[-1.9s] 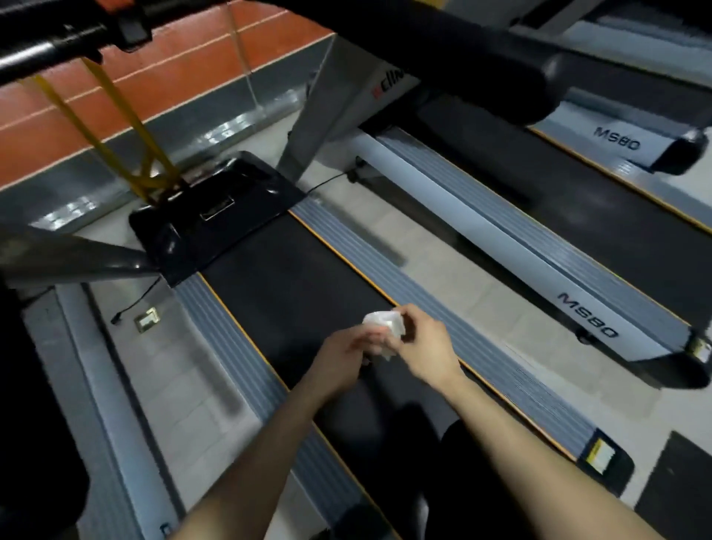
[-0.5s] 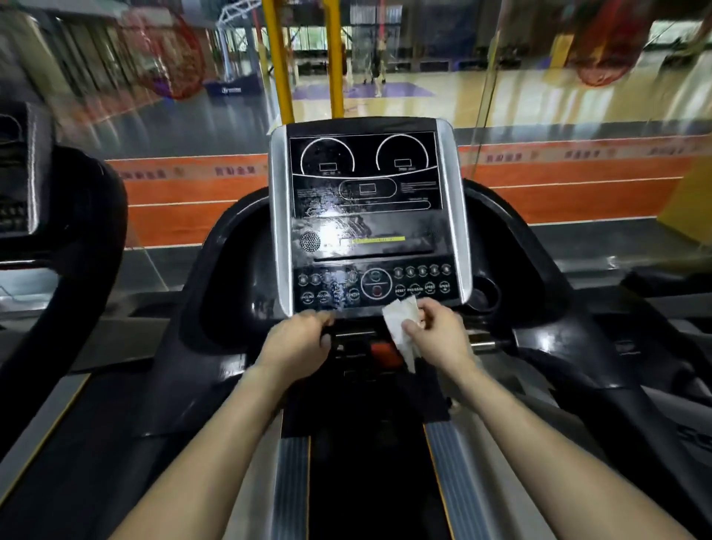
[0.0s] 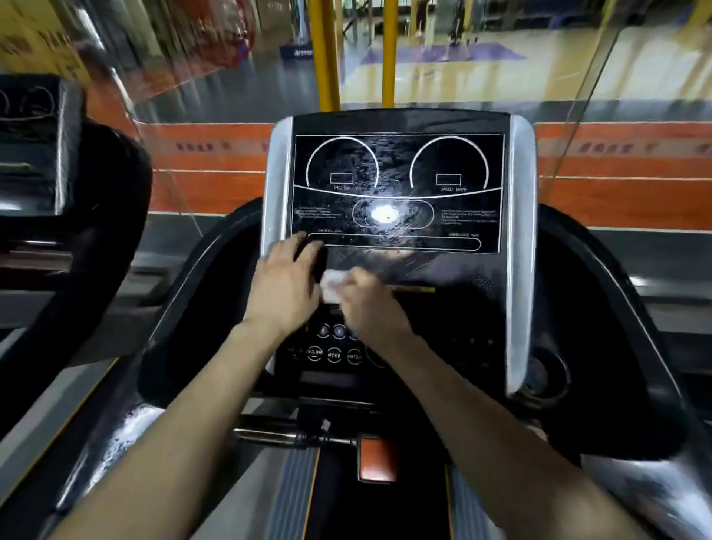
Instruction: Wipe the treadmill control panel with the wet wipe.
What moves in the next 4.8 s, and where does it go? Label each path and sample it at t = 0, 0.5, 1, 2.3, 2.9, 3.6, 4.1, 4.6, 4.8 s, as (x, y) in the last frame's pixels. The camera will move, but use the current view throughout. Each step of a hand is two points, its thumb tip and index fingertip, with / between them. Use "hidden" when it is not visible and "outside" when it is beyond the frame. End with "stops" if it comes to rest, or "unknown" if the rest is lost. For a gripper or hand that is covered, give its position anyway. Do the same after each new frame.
white wet wipe: (333, 286) (325, 276) (380, 219) (425, 151) (489, 179) (472, 201) (454, 262) (497, 206) (494, 304)
left hand: (311, 285)/(315, 244) (303, 291)/(321, 241) (296, 267)/(306, 223) (362, 213)/(337, 100) (438, 246)/(418, 144) (435, 250)/(417, 148) (386, 302)/(377, 231) (409, 287)/(388, 244) (439, 293)/(418, 246)
right hand: (353, 291)/(341, 287) (338, 289)/(325, 282) (396, 232)/(385, 219) (432, 173)/(419, 153) (502, 187)/(492, 183) (486, 211)/(467, 198) (467, 282)/(458, 261) (518, 218)/(500, 205) (514, 325)/(491, 309)

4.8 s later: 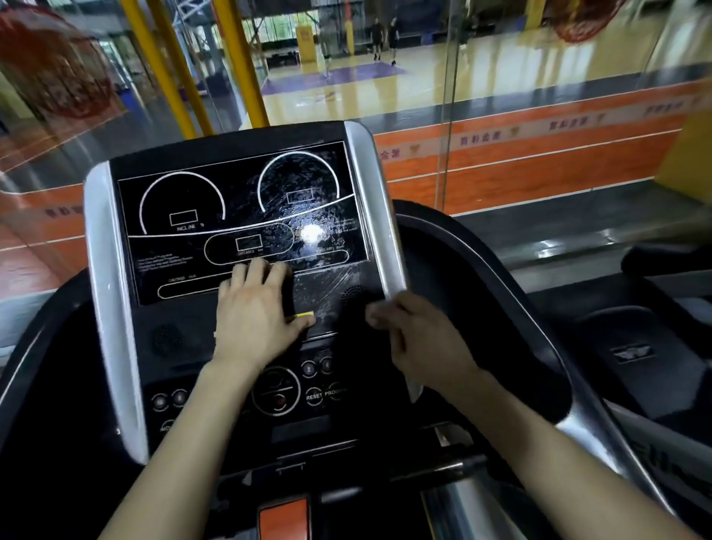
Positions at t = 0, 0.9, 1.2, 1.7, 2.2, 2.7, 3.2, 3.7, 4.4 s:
white wet wipe: (374, 314) (362, 142) (386, 226) (408, 329) (335, 293) (345, 311) (317, 383) (406, 363) (450, 365)
left hand: (319, 317)/(285, 272) (336, 270)/(315, 192) (338, 277)/(316, 191) (335, 275)/(313, 192) (257, 341)/(233, 315) (234, 404)/(218, 341) (227, 422)/(219, 342) (219, 435)/(222, 338) (338, 334)/(324, 298)
right hand: (397, 330)/(373, 319) (359, 153)/(353, 137) (386, 234)/(382, 222) (403, 338)/(412, 311) (352, 301)/(343, 294) (364, 322)/(354, 300) (335, 398)/(325, 381) (415, 386)/(417, 367) (454, 361)/(456, 352)

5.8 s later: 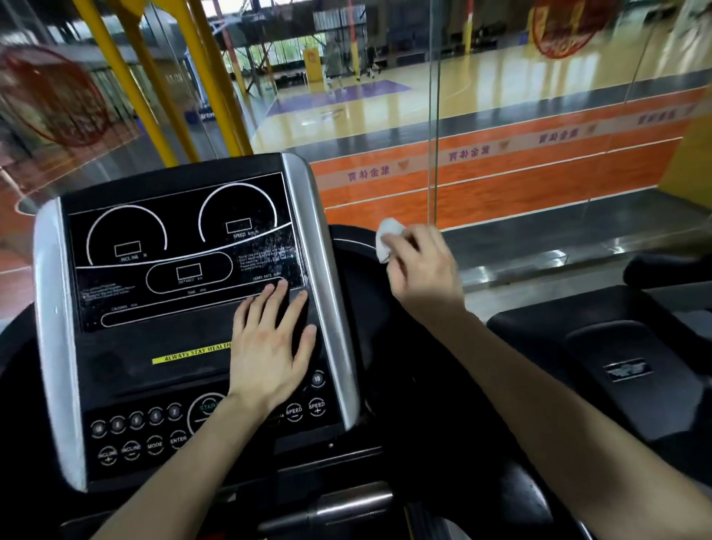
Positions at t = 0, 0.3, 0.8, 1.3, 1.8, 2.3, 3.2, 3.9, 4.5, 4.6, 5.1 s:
white wet wipe: (388, 238) (343, 234) (339, 228) (379, 246) (502, 433) (530, 505) (442, 442) (402, 478) (295, 501) (289, 493) outside
left hand: (307, 320)/(296, 289) (342, 291)/(314, 247) (341, 293)/(314, 250) (339, 293)/(312, 249) (343, 293)/(313, 249) (353, 511)/(339, 460) (321, 534)/(326, 474) outside/(291, 503) outside/(176, 522) outside/(175, 524) outside/(175, 527)
right hand: (402, 260)/(393, 249) (358, 249)/(345, 223) (338, 260)/(330, 221) (366, 279)/(376, 225) (488, 501)/(492, 422) outside/(518, 482) (421, 462)/(445, 418) (353, 514)/(378, 463) outside/(300, 490) outside/(292, 487) outside

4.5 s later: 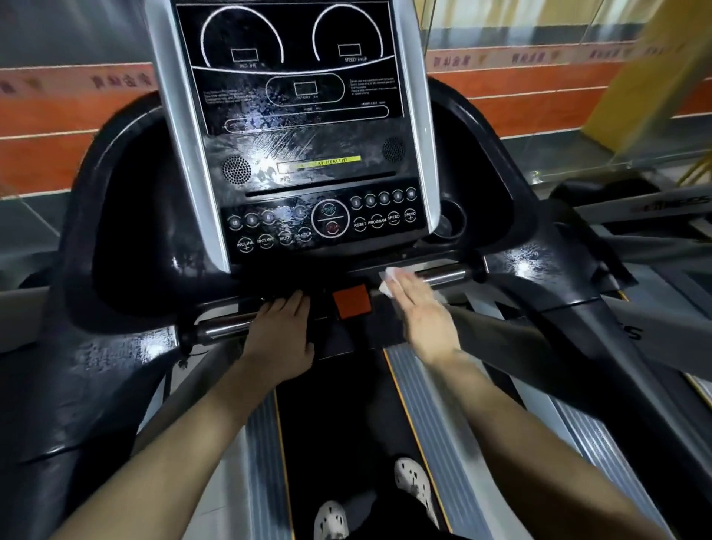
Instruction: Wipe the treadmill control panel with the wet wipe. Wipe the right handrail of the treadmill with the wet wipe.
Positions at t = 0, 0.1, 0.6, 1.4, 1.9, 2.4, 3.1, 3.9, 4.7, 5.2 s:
white wet wipe: (390, 282) (385, 278) (341, 330) (392, 311) (458, 324) (492, 327) (548, 234) (641, 357) (589, 305) (595, 274)
left hand: (310, 348)/(300, 298) (304, 354)/(300, 300) (300, 358)/(301, 301) (300, 322)/(308, 300) (437, 318)/(465, 305) (487, 319)/(465, 315) (485, 270)/(500, 253) (489, 273)/(500, 249) (488, 274)/(500, 249) (483, 276)/(497, 251)
right hand: (421, 316)/(397, 272) (401, 317)/(388, 274) (368, 347)/(339, 337) (410, 326)/(389, 314) (464, 330)/(461, 310) (494, 307)/(486, 302) (543, 241)/(544, 233) (631, 361)/(631, 367) (578, 320)/(588, 315) (591, 276)/(591, 270)

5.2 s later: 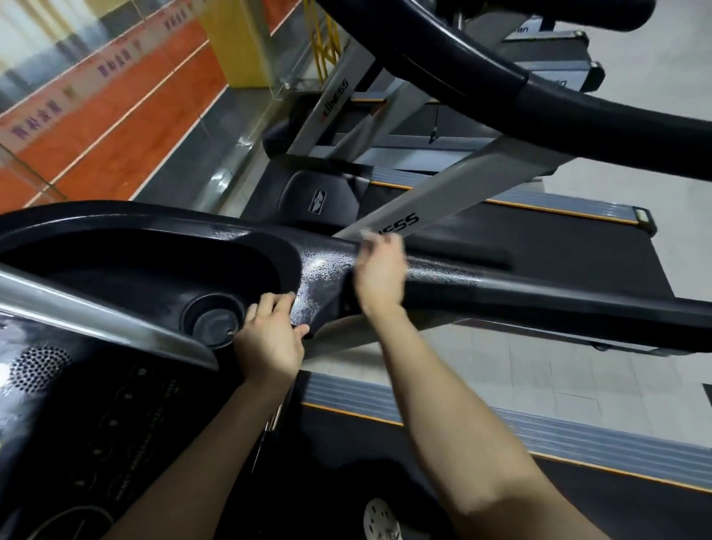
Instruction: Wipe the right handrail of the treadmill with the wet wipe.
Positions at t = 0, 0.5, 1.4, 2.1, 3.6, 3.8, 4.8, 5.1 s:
white wet wipe: (369, 238) (494, 261) (496, 262) outside outside (571, 293) (461, 316) (392, 271)
left hand: (306, 329)/(290, 296) (300, 335)/(287, 303) (415, 307)/(409, 254) (548, 342)/(529, 270) (538, 340)/(535, 270) (502, 328)/(523, 263) (381, 320)/(383, 233) (381, 318)/(378, 236)
right hand: (369, 244)/(363, 236) (500, 281)/(492, 270) (507, 279)/(497, 269) outside outside (573, 320)/(573, 298) (462, 332)/(465, 315) (400, 294)/(398, 275)

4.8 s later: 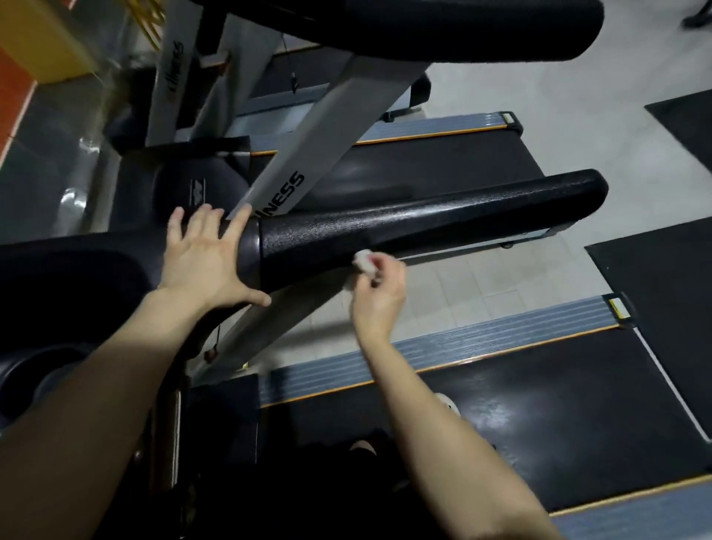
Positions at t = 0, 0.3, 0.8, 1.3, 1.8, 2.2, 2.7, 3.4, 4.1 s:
white wet wipe: (365, 264) (269, 241) (262, 208) (253, 218) (453, 221) (610, 198) (628, 175) (546, 127) (379, 221)
left hand: (279, 300)/(245, 200) (278, 298)/(240, 205) (277, 299)/(229, 214) (276, 302)/(224, 224) (316, 279)/(276, 217) (473, 264)/(447, 247) (508, 176)/(453, 184) (432, 204)/(395, 238) (407, 209)/(371, 224)
right hand: (371, 280)/(368, 261) (288, 264)/(278, 243) (283, 228)/(273, 217) (280, 234)/(259, 221) (488, 214)/(458, 218) (641, 197)/(607, 202) (651, 170)/(637, 177) (555, 133)/(534, 123) (375, 213)/(360, 210)

